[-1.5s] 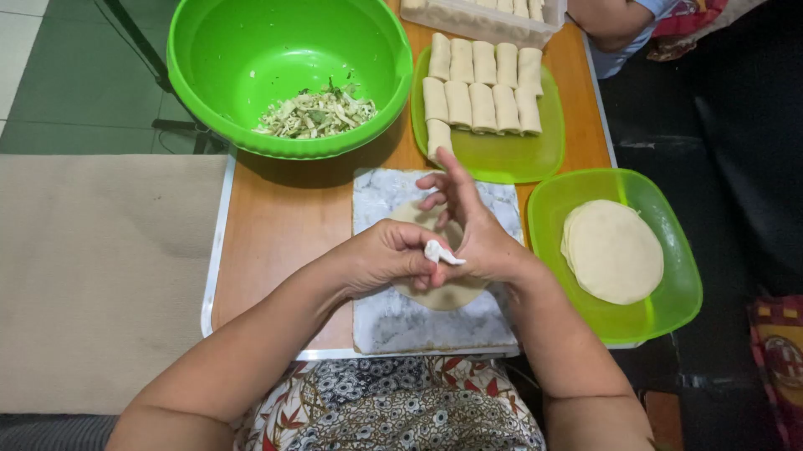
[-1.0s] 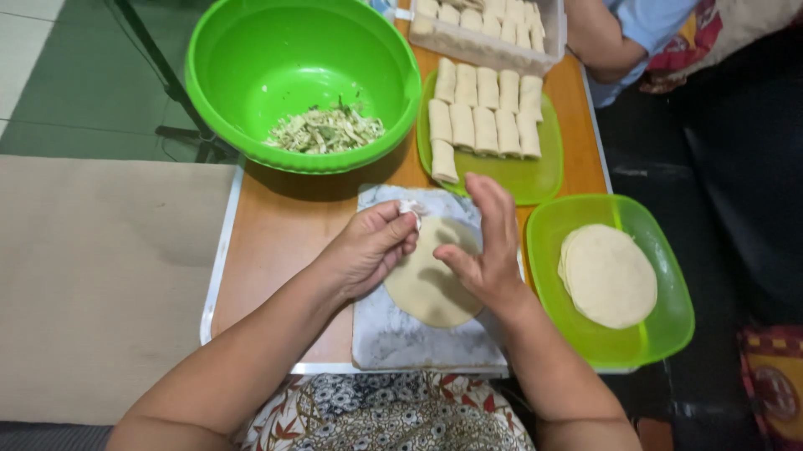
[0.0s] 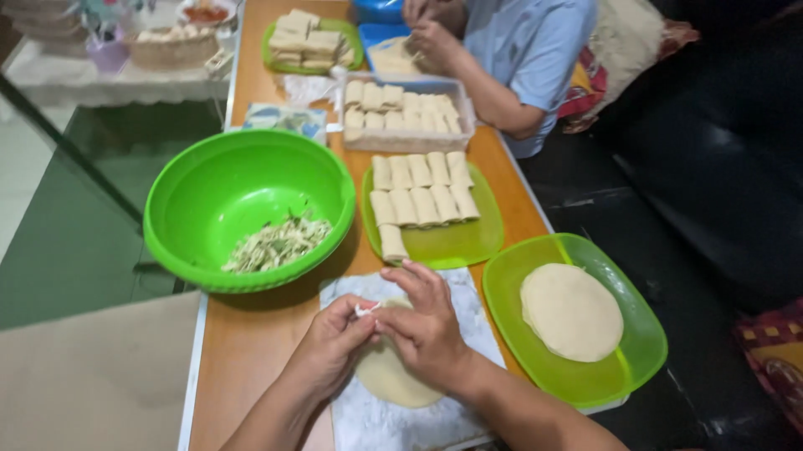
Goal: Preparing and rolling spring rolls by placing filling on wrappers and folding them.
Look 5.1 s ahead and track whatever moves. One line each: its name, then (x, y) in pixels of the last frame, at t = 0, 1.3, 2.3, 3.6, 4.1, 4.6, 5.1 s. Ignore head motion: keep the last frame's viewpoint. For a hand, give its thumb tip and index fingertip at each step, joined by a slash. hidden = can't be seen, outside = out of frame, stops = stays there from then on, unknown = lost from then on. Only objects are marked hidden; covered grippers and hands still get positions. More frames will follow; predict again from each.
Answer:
crumpled white tissue: (365, 309) (360, 294) (379, 301) (384, 309) (421, 259) (411, 268) (406, 271)
left hand: (370, 318)/(375, 309) (355, 297)/(366, 294) (374, 306)/(391, 295) (376, 310)/(387, 317) (358, 303)/(357, 291) (383, 326)/(380, 320) (380, 315)/(378, 313)
right hand: (379, 324)/(376, 311) (375, 326)/(362, 295) (380, 315)/(382, 278) (379, 319)/(380, 299) (424, 266)/(428, 258) (417, 272)/(420, 264) (411, 277)/(415, 267)

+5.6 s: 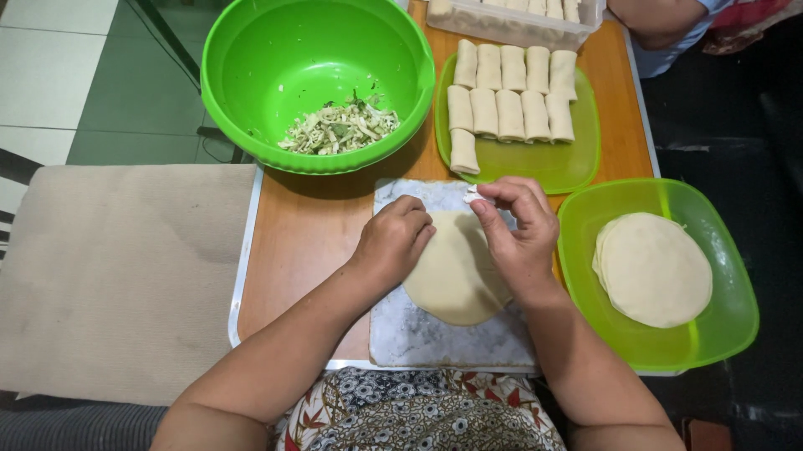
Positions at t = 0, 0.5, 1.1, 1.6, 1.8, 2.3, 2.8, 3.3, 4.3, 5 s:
crumpled white tissue: (473, 193) (474, 194) (488, 185) (489, 179) (491, 179) (483, 178) (435, 198) (386, 219) (460, 111) (449, 158)
left hand: (433, 230)/(427, 226) (432, 226)/(425, 223) (435, 230)/(435, 221) (435, 226)/(432, 225) (440, 232)/(435, 228) (447, 286)/(464, 278) (362, 194)/(405, 182) (345, 191)/(393, 175) (450, 126)/(447, 109) (438, 167)/(435, 157)
right hand: (475, 201)/(484, 190) (477, 202)/(485, 191) (492, 192)/(499, 181) (494, 188)/(500, 177) (495, 187)/(502, 178) (490, 189)/(497, 179) (386, 245)/(385, 234) (400, 219)/(401, 209) (511, 222)/(467, 133) (572, 185)/(469, 134)

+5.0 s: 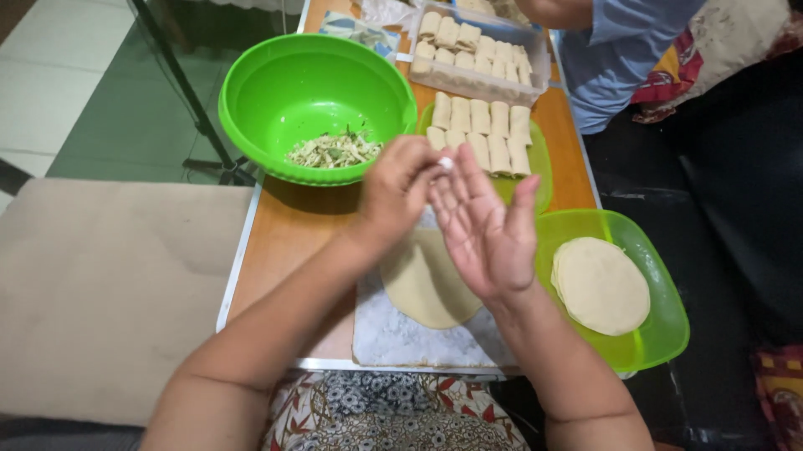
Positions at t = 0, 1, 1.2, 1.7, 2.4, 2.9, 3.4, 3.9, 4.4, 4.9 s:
crumpled white tissue: (445, 164) (331, 230) stops
pinch of shredded vegetable filling: hidden hidden hidden hidden (333, 104) (379, 129) (429, 271) stops
left hand: (438, 168)/(436, 157) (296, 142)/(284, 116) (296, 153)/(284, 126) (291, 154)/(287, 127) (298, 153)/(286, 121) (297, 152)/(286, 119) (308, 151)/(297, 119) stops
right hand: (548, 177)/(464, 142) (364, 122)/(359, 113) (350, 122)/(345, 116) (313, 153)/(332, 142) (332, 110)/(334, 104) (383, 135)/(383, 131) (432, 276)/(432, 270) (442, 281)/(432, 263) (451, 275)/(444, 268) (457, 270)/(452, 263)

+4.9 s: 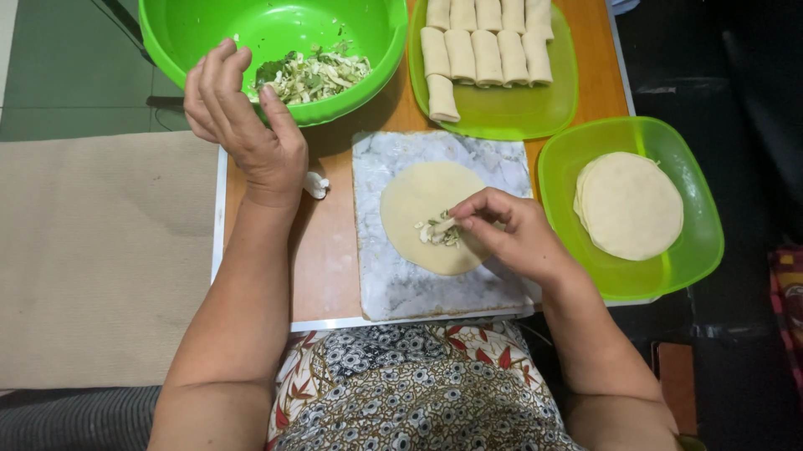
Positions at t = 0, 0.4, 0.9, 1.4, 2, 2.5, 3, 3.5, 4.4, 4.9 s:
left hand: (266, 91)/(244, 54) (269, 91)/(248, 52) (268, 92)/(250, 59) (287, 97)/(276, 67) (421, 246)/(424, 222) (426, 231)/(423, 226) (428, 234)/(436, 223) (434, 238)/(444, 224) (440, 235)/(441, 225) (438, 225)/(444, 209)
right hand: (465, 222)/(459, 214) (466, 135)/(463, 121) (329, 37)/(321, 25) (428, 84)/(386, 48) (451, 263)/(453, 204) (452, 252)/(458, 216) (468, 239)/(469, 236) (452, 285)/(453, 265) (459, 223)/(459, 216) (458, 217)/(458, 206)

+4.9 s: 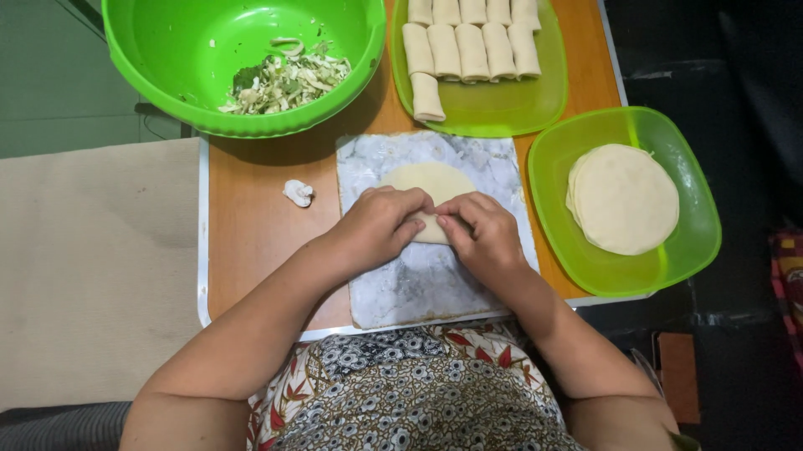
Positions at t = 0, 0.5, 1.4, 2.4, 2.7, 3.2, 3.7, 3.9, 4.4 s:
left hand: (422, 228)/(427, 211) (434, 248)/(452, 237) (460, 277)/(467, 241) (442, 216)/(452, 164) (442, 214)/(453, 164) (447, 264)/(457, 242) (454, 286)/(443, 251) (452, 290)/(442, 249) (426, 222)/(418, 218)
right hand: (441, 219)/(441, 207) (457, 222)/(459, 207) (483, 247)/(485, 237) (452, 257)/(444, 239) (456, 247)/(447, 229) (456, 244)/(467, 200) (475, 199)/(461, 180) (462, 206)/(448, 190) (431, 238)/(435, 219)

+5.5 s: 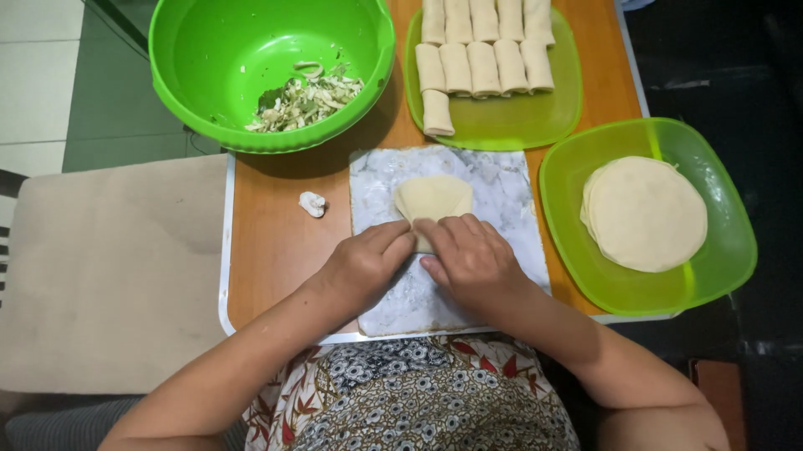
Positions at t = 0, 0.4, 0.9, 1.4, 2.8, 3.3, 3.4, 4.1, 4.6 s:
round spring roll wrapper: (432, 210) (439, 212) (442, 211) (443, 208) (441, 201) (441, 197) (441, 197) (446, 196) (433, 234)
left hand: (401, 254)/(409, 237) (419, 258)/(422, 249) (428, 263)/(448, 243) (426, 258)/(441, 246) (434, 223)/(430, 215) (432, 191)/(426, 183) (431, 188)/(426, 178) (427, 210)/(435, 190) (416, 257)/(420, 226)
right hand: (423, 266)/(417, 228) (454, 242)/(446, 200) (458, 239)/(452, 204) (451, 241)/(445, 209) (453, 223)/(450, 212) (455, 198)/(457, 188) (458, 198)/(458, 188) (456, 208)/(455, 184) (448, 251)/(448, 235)

